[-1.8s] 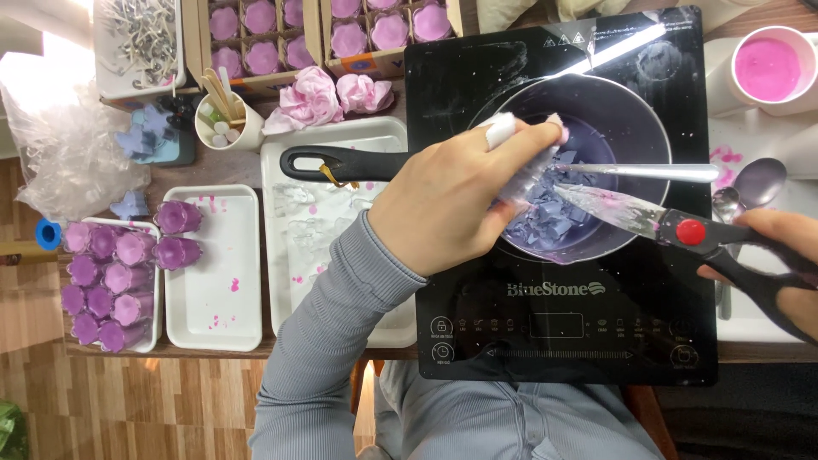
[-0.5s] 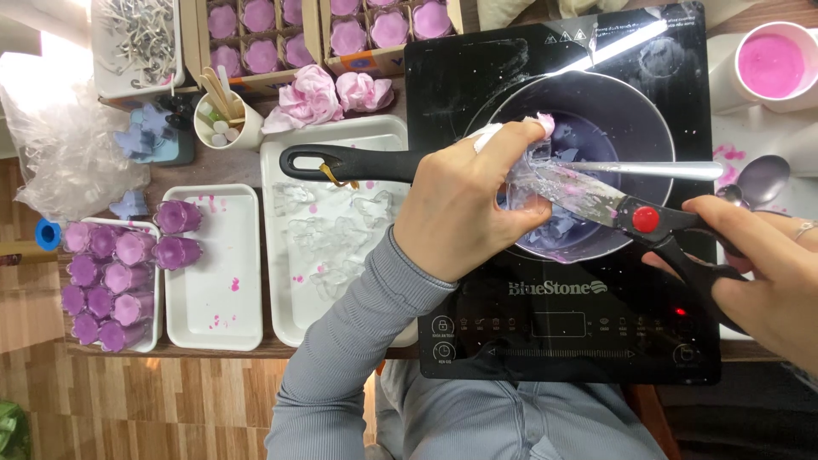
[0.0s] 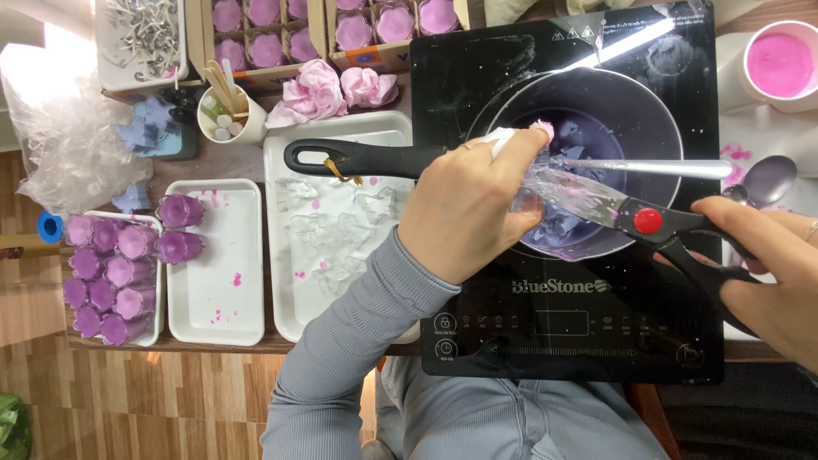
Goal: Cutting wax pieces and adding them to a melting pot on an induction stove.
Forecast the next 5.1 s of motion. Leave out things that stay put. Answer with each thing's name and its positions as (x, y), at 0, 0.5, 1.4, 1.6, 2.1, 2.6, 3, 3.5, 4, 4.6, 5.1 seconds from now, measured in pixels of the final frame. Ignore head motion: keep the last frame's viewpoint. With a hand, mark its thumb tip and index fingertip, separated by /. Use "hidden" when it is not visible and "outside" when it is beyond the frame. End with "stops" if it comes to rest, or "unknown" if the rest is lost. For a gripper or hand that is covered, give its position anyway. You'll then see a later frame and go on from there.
black-handled scissors with red pivot: (648, 221) (642, 224) (658, 240) (669, 242) (679, 235) (683, 233) (694, 236) (694, 243) (698, 226) (713, 232) (679, 243)
clear plastic star mold with wax remnants: (534, 181) (532, 186) (542, 187) hidden hidden hidden (544, 190) (547, 175) (541, 180) (551, 172) (564, 185)
left hand: (540, 204)/(546, 126) (545, 209)/(548, 137) (528, 195)/(573, 99) (516, 180)/(569, 102) (520, 171)/(557, 123) (537, 150)/(544, 152) (543, 220)/(559, 147) (535, 200)/(550, 131) (545, 204)/(551, 143) (538, 185)/(569, 125) (560, 160)/(591, 124)
right hand: (683, 264)/(690, 209) (655, 267)/(660, 231) (667, 302)/(677, 264) (686, 307)/(690, 268) (692, 301)/(702, 261) (692, 304)/(707, 265) (699, 310)/(712, 267) (704, 313)/(715, 275) (703, 301)/(715, 259) (708, 305)/(729, 270) (696, 302)/(712, 271)

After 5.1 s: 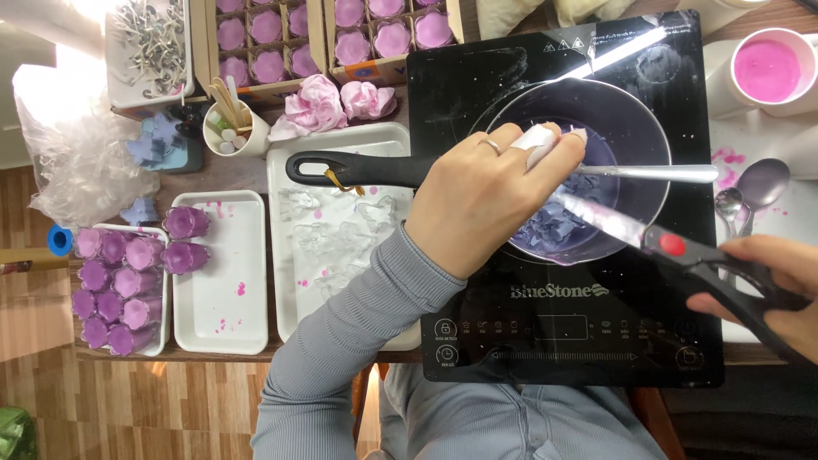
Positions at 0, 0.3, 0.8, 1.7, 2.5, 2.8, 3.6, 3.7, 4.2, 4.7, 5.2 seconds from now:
black-handled scissors with red pivot: (672, 245) (690, 232) (669, 216) (692, 231) (685, 238) (659, 240) (706, 226) (703, 227) (679, 229) (652, 232) (655, 230)
clear plastic star mold with wax remnants: (550, 189) (549, 165) (562, 178) (541, 185) (533, 187) (529, 195) (535, 189) (535, 186) (533, 180) (543, 178) (552, 190)
left hand: (546, 166)/(572, 131) (524, 180)/(560, 116) (568, 222)/(585, 128) (516, 197)/(556, 129) (523, 205)/(545, 109) (524, 210)/(547, 103) (524, 206)/(543, 128) (525, 202)/(542, 129) (526, 191)/(543, 134) (523, 184)/(553, 138) (528, 181)/(578, 145)
right hand: (691, 303)/(706, 273) (695, 298)/(710, 257) (670, 271)/(693, 229) (711, 288)/(725, 252) (710, 292)/(713, 250) (678, 293)/(689, 250) (707, 290)/(724, 249) (709, 294)/(725, 253) (697, 292)/(709, 246) (705, 285)/(706, 240) (705, 282)/(711, 242)

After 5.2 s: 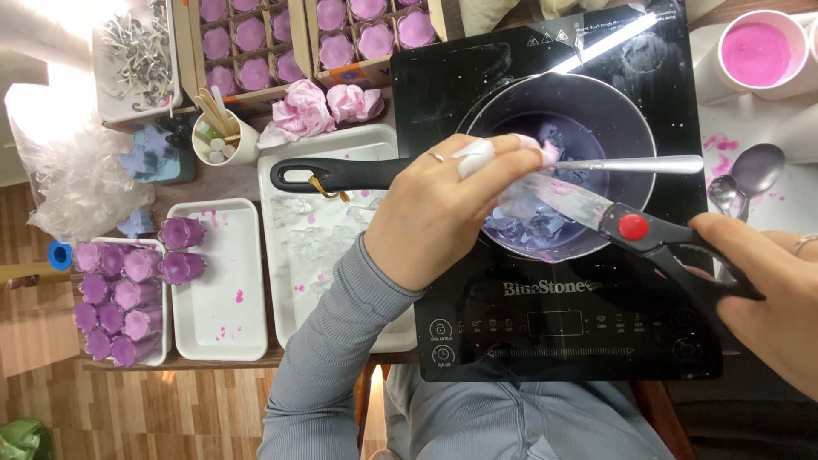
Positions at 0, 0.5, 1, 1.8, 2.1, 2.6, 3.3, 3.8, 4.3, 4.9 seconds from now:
black-handled scissors with red pivot: (633, 227) (622, 229) (621, 224) (648, 237) (623, 229) (647, 226) (642, 212) (652, 220) (593, 257) (611, 261)
clear plastic star mold with wax remnants: (518, 194) (510, 207) (516, 211) (500, 215) (524, 189) (512, 170) (494, 190) (469, 192) (461, 203) (464, 194)
left hand: (496, 186)/(538, 150) (500, 191)/(550, 169) (501, 192)/(545, 155) (490, 191)/(527, 170) (494, 189)/(531, 158) (496, 179)/(512, 138) (513, 218)/(500, 149) (481, 216)/(458, 154) (468, 225)/(451, 168) (469, 207)/(501, 167)
right hand: (682, 277)/(687, 237) (669, 271)/(678, 222) (665, 272)/(670, 224) (662, 290)/(675, 242) (639, 284)/(652, 231) (661, 279)/(669, 228) (663, 270)/(676, 223) (660, 276)/(678, 231) (604, 325)/(597, 302) (633, 310)/(596, 326)

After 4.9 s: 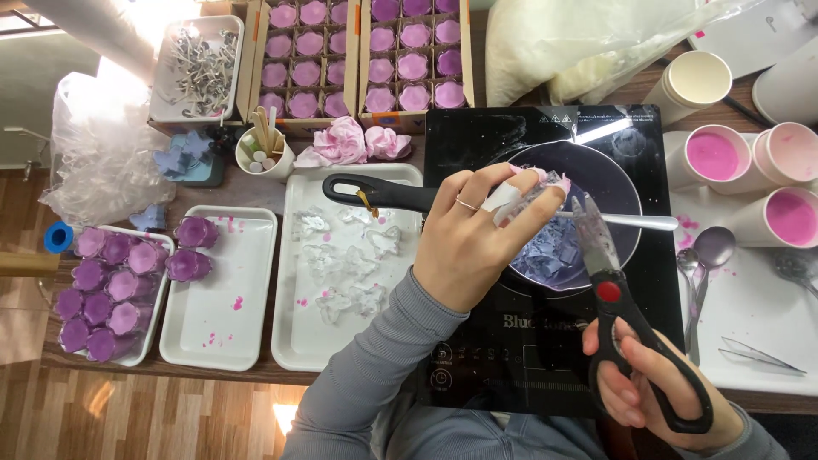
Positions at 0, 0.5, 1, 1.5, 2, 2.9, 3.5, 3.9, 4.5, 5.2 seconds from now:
black-handled scissors with red pivot: (608, 291) (592, 300) (467, 329) (379, 335) (368, 307) (198, 248) (196, 204) (205, 200) (177, 198) (438, 275)
clear plastic star mold with wax remnants: (527, 199) (503, 225) (370, 294) (287, 314) (283, 304) (244, 328) hidden hidden hidden hidden
clear star mold filled with blue wax: (170, 160) (170, 160) (170, 160) (170, 160) (170, 160) (170, 160) (170, 160) (179, 160) (102, 178) (284, 255)
left hand: (520, 216)/(557, 183) (507, 244)/(489, 194) (382, 312)/(360, 273) (312, 316)/(285, 290) (300, 315)/(277, 292) (152, 285)/(128, 269) (142, 191)/(122, 178) (150, 164)/(156, 162) (94, 193)/(61, 165) (284, 284)/(246, 236)
right hand: (626, 333)/(592, 348) (595, 360)/(550, 330) (459, 389)/(455, 348) (378, 393)/(384, 363) (372, 357)/(387, 340) (207, 299)/(229, 267) (198, 241)/(228, 221) (202, 232)/(232, 216) (181, 245)/(204, 214) (451, 345)/(459, 289)

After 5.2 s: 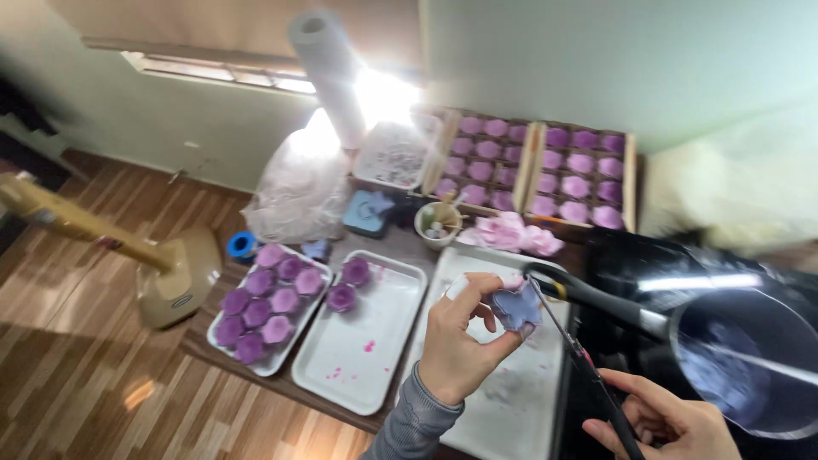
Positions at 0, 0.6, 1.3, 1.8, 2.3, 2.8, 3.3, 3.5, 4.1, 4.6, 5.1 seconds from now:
black-handled scissors with red pivot: (583, 359) (766, 386) (778, 391) (779, 393) (776, 402) (765, 393) (757, 391) (756, 390) (751, 395) (757, 401) (760, 399)
clear star mold filled with blue wax: (516, 304) (668, 330) (712, 311) (717, 310) (718, 316) (711, 312) (710, 316) (710, 315) (713, 313) stops
left hand: (527, 326)/(514, 282) (668, 363)/(662, 298) (699, 342)/(720, 284) (683, 325)/(724, 280) (682, 330)/(726, 290) (673, 326)/(719, 290) (674, 328)/(715, 294) (673, 329)/(716, 294) (682, 329)/(722, 290) (688, 336)/(722, 290) (693, 340)/(724, 290)
right hand: (595, 429)/(602, 376) (771, 454)/(785, 387) (809, 438)/(810, 375) (811, 437)/(804, 366) outside/(812, 376) outside (810, 448)/(802, 392) (805, 445)/(800, 389) (812, 455)/outside outside/(803, 404) (799, 433)/(792, 388)

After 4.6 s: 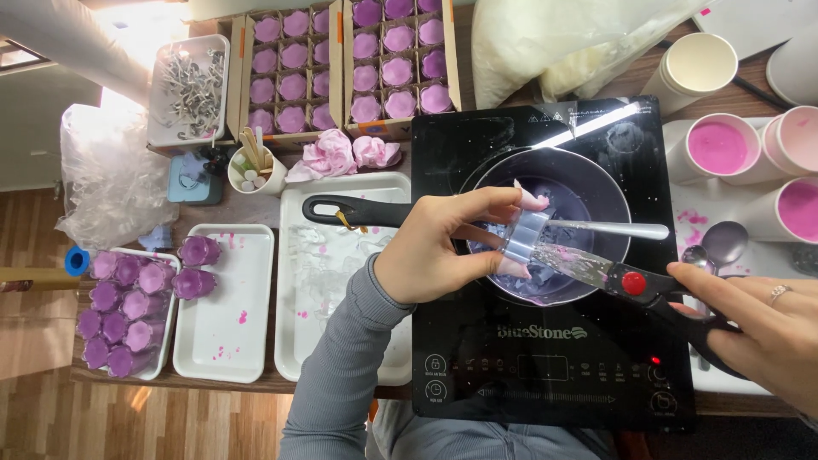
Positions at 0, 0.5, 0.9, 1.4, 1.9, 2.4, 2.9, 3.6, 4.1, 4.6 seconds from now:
black-handled scissors with red pivot: (634, 284) (634, 283) (625, 282) (619, 295) (621, 289) (627, 292) (629, 292) (642, 288) (645, 286) (653, 278)
clear star mold filled with blue wax: (525, 235) (525, 231) (526, 234) (528, 235) (535, 220) (541, 225) (531, 221) (526, 230) stops
left hand: (508, 262)/(536, 199) (513, 266)/(539, 197) (509, 257)/(544, 198) (517, 271)/(535, 195) (525, 251)/(539, 167) (530, 253)/(549, 171) (523, 248)/(544, 186) (511, 252)/(536, 194) (514, 254)/(537, 195) (511, 252)/(534, 200)
right hand: (689, 331)/(678, 279) (669, 313)/(666, 265) (662, 320)/(660, 263) (626, 329)/(642, 279) (626, 336)/(638, 281) (630, 342)/(642, 287) (633, 341)/(645, 290) (645, 331)/(654, 288) (661, 332)/(666, 283) (682, 331)/(679, 276)

